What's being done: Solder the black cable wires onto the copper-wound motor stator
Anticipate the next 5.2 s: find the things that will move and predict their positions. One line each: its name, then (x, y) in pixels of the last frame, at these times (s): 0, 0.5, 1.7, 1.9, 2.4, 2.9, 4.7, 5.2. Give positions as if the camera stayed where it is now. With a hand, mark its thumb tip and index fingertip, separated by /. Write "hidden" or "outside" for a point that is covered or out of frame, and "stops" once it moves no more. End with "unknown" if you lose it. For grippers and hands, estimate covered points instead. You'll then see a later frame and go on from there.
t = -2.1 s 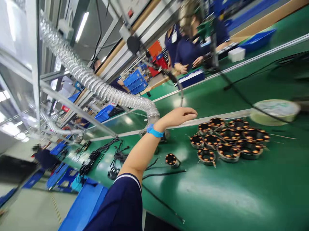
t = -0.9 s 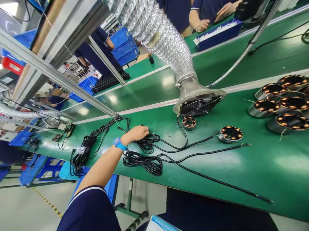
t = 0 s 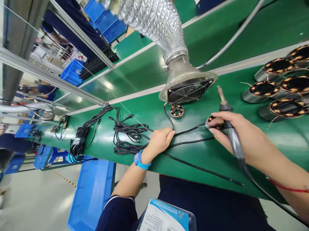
soldering iron: (231, 132) (230, 130) (230, 128) (233, 129) (238, 133) (239, 130) hidden hidden
coiled black cable: (133, 132) (136, 131) (127, 130) (127, 130) (136, 130) (137, 131) (142, 130) (142, 130)
thin silver solder wire: (112, 94) (136, 90) (129, 104) (132, 107) (134, 97) (137, 94) (144, 106) (144, 106)
left hand: (173, 131)/(172, 137) (199, 126)/(204, 117) (149, 110)/(145, 103) (152, 108)/(154, 108) (203, 130)/(206, 131) (203, 130)/(205, 133) (198, 125)/(201, 131) (199, 125)/(201, 130)
right hand: (212, 129)/(212, 115) (208, 128)/(211, 113) (209, 131)/(211, 113) (210, 132)/(213, 114) (211, 135)/(220, 114) (214, 131)/(216, 110) unknown

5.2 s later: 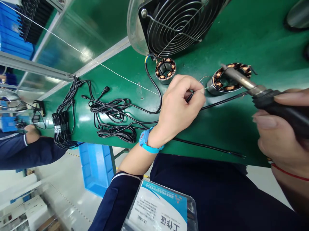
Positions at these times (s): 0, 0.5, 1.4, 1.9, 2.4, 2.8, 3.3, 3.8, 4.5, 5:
soldering iron: hidden hidden (254, 79) (251, 79) (248, 80) (249, 81) (241, 87) (239, 83) (240, 83) (259, 83)
copper-wound motor stator: (230, 79) (229, 79) (226, 79) (225, 78) (222, 79) (219, 79) (219, 87) (218, 92) (218, 91) (225, 82)
coiled black cable: (114, 108) (112, 109) (112, 110) (112, 109) (111, 109) (108, 109) (108, 108) (108, 108) (106, 110) (106, 111)
thin silver solder wire: (104, 65) (102, 63) (102, 58) (101, 58) (101, 61) (96, 57) (97, 47) (97, 56) (95, 55) (86, 57)
left hand: (197, 88)/(199, 94) (197, 88)/(200, 93) (205, 87)/(204, 86) (201, 88)/(200, 90) (197, 87)/(198, 88) (197, 88)/(196, 88) (203, 91)/(205, 91) (197, 89)/(198, 91) (195, 89)/(197, 90) (188, 87)/(191, 90)

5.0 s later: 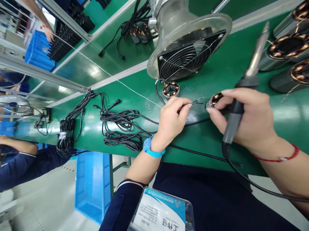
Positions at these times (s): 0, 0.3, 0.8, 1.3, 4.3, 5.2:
soldering iron: (239, 104) (227, 110) (238, 109) (250, 112) (246, 111) (242, 106)
coiled black cable: (122, 119) (121, 119) (121, 119) (120, 119) (128, 117) (127, 116)
thin silver solder wire: (115, 78) (114, 78) (118, 68) (112, 64) (127, 83) (123, 80)
left hand: (190, 104)/(192, 106) (194, 108)/(193, 111) (203, 111)/(205, 107) (203, 113)/(207, 111) (199, 109)/(199, 111) (201, 110)/(196, 102)
right hand: (206, 109)/(212, 92) (205, 109)/(207, 93) (207, 112)/(215, 91) (211, 111)/(222, 85) (215, 107)/(211, 88) (216, 108)/(216, 85)

